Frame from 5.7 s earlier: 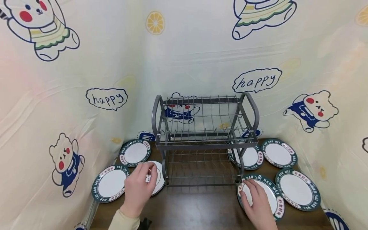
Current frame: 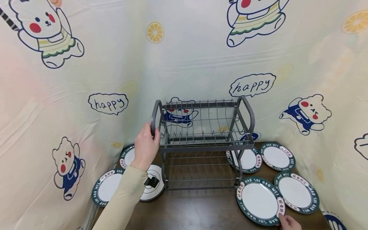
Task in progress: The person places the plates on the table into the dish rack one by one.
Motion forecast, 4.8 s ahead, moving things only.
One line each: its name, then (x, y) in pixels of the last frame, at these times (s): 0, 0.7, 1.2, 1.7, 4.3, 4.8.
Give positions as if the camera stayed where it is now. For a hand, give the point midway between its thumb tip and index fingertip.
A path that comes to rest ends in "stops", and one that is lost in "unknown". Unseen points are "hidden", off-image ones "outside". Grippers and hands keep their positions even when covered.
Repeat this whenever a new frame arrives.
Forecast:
white plate with green lettered rim: hidden (264, 200) (271, 194) (279, 184) hidden hidden

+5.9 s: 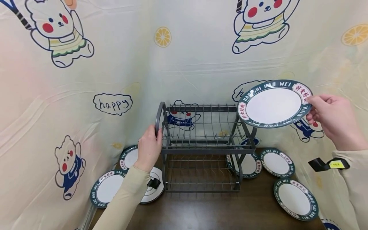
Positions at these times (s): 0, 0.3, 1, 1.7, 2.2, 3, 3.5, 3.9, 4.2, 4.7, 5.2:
white plate with green lettered rim: (275, 104) (271, 104) (259, 104) (251, 110) (249, 112) stops
right hand: (301, 99) (295, 93) (274, 88) (261, 94) (259, 95) (253, 95) (256, 91) (261, 98) (265, 105) (273, 120) (278, 133)

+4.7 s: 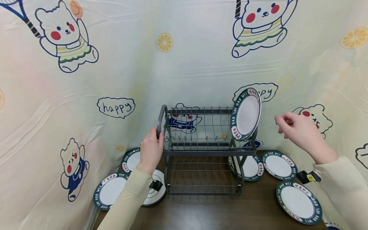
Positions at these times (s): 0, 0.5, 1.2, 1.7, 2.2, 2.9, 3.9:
right hand: (272, 122) (277, 135) (285, 150) (288, 158) (293, 163) (299, 171) (299, 187)

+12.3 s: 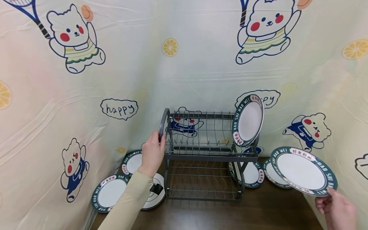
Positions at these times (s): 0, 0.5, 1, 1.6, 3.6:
white plate with green lettered rim: (304, 171) (306, 164) (311, 161) (319, 150) (281, 90)
right hand: (320, 192) (326, 183) (336, 179) (347, 162) (311, 84)

